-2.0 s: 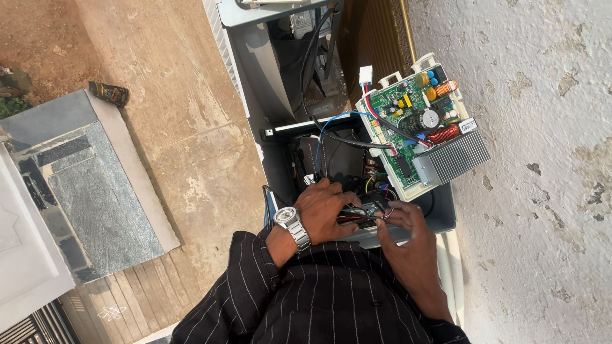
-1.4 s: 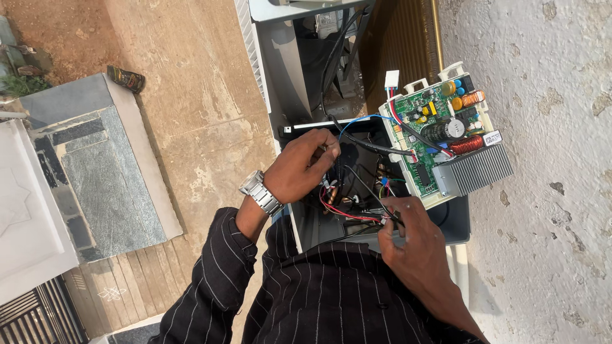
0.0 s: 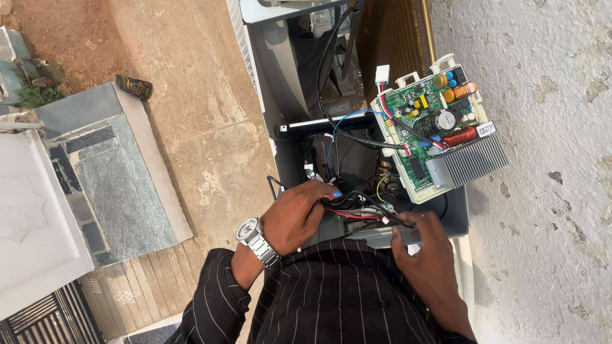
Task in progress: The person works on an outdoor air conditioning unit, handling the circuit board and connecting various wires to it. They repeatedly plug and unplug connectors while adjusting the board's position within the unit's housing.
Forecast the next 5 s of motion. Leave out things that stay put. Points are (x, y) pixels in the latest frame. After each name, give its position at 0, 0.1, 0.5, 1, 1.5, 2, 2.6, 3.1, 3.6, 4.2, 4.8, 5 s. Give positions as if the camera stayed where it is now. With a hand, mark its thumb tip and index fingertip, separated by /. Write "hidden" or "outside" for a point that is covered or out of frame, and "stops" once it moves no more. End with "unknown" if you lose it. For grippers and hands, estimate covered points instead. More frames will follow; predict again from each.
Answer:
black cable with white connector: (387, 216) (386, 216) (368, 217) (356, 207) (354, 209) (371, 223) hidden hidden (363, 218) (372, 229) (384, 245) (390, 239)
thin wires with blue connector: (336, 194) (322, 203) (323, 235) (303, 201) (303, 176) hidden hidden (345, 188) (345, 188) (345, 188) (326, 193) (364, 193)
left hand: (318, 204)/(335, 190) (309, 209)/(330, 198) (311, 242)/(333, 239) (297, 213)/(320, 193) (305, 184)/(314, 186) (352, 230)/(351, 203) (346, 196)/(371, 163) (343, 161)/(359, 174) (351, 232)/(346, 211) (338, 203)/(344, 199) (327, 230)/(324, 191) (339, 255)/(339, 220)
right hand: (394, 231)/(402, 214) (389, 231)/(398, 215) (375, 226)/(383, 206) (379, 204)/(365, 183) (376, 213)/(370, 179) (389, 228)/(397, 217) (374, 239)/(366, 230) (370, 237)/(359, 226) (378, 248)/(357, 236) (367, 265)/(364, 254) (372, 270)/(374, 227) (388, 263)/(384, 211)

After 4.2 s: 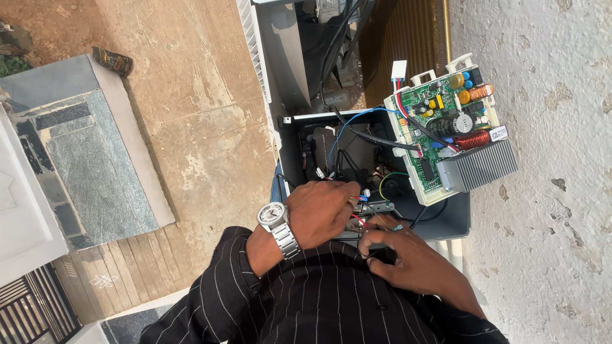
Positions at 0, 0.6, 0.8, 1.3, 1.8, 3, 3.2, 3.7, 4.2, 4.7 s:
black cable with white connector: (378, 231) (394, 250) (401, 244) (427, 264) (464, 217) (382, 193) (375, 209) (438, 245) (478, 296) (485, 286)
thin wires with blue connector: (363, 199) (337, 194) (377, 196) stops
left hand: (347, 205)/(353, 200) (336, 232)/(333, 191) (347, 258)/(348, 222) (374, 278)/(390, 260) (480, 265)/(504, 246) (308, 184)/(321, 173) (292, 205)/(304, 191) (305, 185)/(321, 160) (490, 100)/(546, 87) (326, 153)/(306, 143)
right hand: (370, 266)/(368, 255) (381, 275)/(385, 231) (398, 269)/(397, 215) (426, 272)/(433, 181) (426, 234)/(451, 204) (411, 281)/(424, 237) (407, 261)/(423, 225) (449, 246)/(436, 240) (514, 303)/(509, 294) (548, 341)/(532, 332)

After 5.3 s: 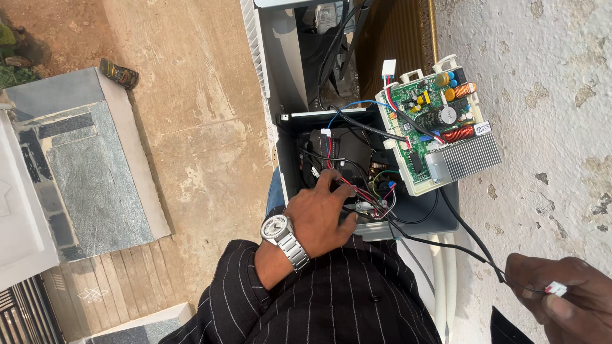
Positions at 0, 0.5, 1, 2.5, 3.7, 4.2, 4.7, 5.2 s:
green circuit board with heatsink: (438, 127) (438, 127) (438, 127) (438, 127) (454, 99) (461, 101) stops
black cable with white connector: (476, 255) (470, 253) (415, 268) (434, 161) (414, 145) (429, 146) (428, 143) (422, 143)
thin wires with blue connector: (391, 185) (392, 193) (328, 220) hidden (356, 155) stops
left hand: (353, 218)/(349, 193) (379, 232)/(383, 188) (319, 230)/(323, 208) (366, 154)/(355, 154) (396, 112)/(416, 77) (414, 96)/(418, 84) stops
right hand: (545, 291)/(533, 285) (514, 281)/(503, 271) (441, 326)/(437, 312) (425, 138)/(429, 128) (410, 106)/(413, 100) (433, 106)/(438, 100) (428, 102)/(433, 95) (425, 101)/(431, 97)

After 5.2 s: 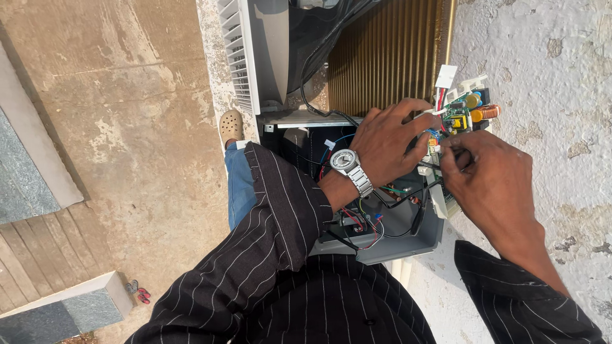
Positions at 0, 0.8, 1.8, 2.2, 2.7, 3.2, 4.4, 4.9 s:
green circuit board with heatsink: (462, 140) (463, 142) (473, 164) (477, 164) (474, 162) (469, 162) (443, 171) (445, 165)
thin wires with blue connector: (378, 218) (378, 218) (382, 244) (406, 234) (450, 237) (468, 247) (445, 266) (433, 209)
left hand: (424, 139)/(436, 124) (423, 142)/(434, 127) (432, 156)/(426, 137) (430, 155)/(434, 130) (425, 157)/(430, 135) (423, 158)/(419, 138) (390, 163)/(383, 161) (372, 174)/(375, 159)
right hand: (443, 153)/(448, 148) (442, 156)/(447, 147) (352, 234)/(351, 215) (356, 245)/(350, 229) (391, 221)/(396, 213) (418, 229)/(413, 229) (393, 246)/(394, 233) (390, 190)/(398, 178)

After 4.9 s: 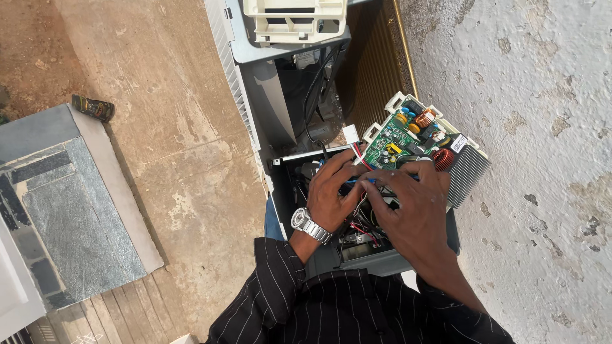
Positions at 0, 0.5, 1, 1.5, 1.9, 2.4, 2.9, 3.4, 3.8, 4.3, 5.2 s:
green circuit board with heatsink: (419, 158) (420, 154) (420, 151) (422, 153) (420, 156) (424, 157) (426, 157) (418, 168) (414, 175) (414, 173) (411, 163)
thin wires with blue connector: (371, 182) (369, 175) (365, 169) (364, 168) (361, 179) (351, 177) (341, 182) (349, 182) (354, 183) stops
left hand: (363, 181)/(362, 167) (361, 175)/(359, 163) (352, 177)/(363, 157) (360, 177)/(361, 165) (355, 185)/(355, 179) (351, 184)/(353, 170) (341, 186)/(346, 170) (351, 184)/(346, 170) (352, 190)/(353, 179) (356, 194)/(358, 185) (354, 196)/(360, 180)
right hand: (367, 187)/(371, 174) (372, 182)/(375, 169) (374, 179)/(372, 168) (374, 173)/(376, 155) (370, 180)/(367, 168) (369, 182)/(377, 172) (384, 168)/(388, 161) (387, 170)/(395, 165) (382, 179)/(387, 172) (389, 178)/(390, 170) (396, 182)/(394, 176)

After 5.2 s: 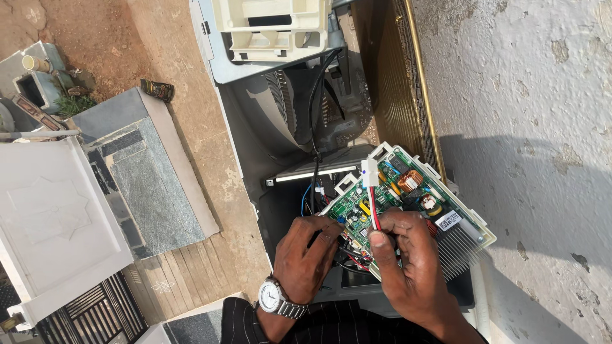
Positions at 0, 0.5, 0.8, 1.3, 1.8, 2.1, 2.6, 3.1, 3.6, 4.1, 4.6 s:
green circuit board with heatsink: (404, 212) (404, 213) (406, 214) (409, 223) (401, 234) (397, 243) (396, 242) (392, 247) (393, 246) (391, 246) (393, 251)
left hand: (335, 241)/(339, 226) (336, 241)/(342, 223) (341, 238)/(343, 224) (345, 230)/(335, 225) (343, 224)/(328, 193) (345, 222)/(332, 187) (345, 213)/(336, 182) (330, 241)/(333, 217) (320, 265)/(326, 247) (314, 292)/(317, 255) (324, 294)/(317, 283)
right hand: (376, 239)/(378, 228) (377, 239)/(379, 228) (381, 238)/(382, 225) (389, 236)/(392, 220) (389, 237)/(392, 227) (387, 242)/(397, 227) (387, 237)/(388, 223) (409, 227)/(414, 217) (416, 227)/(417, 218) stops

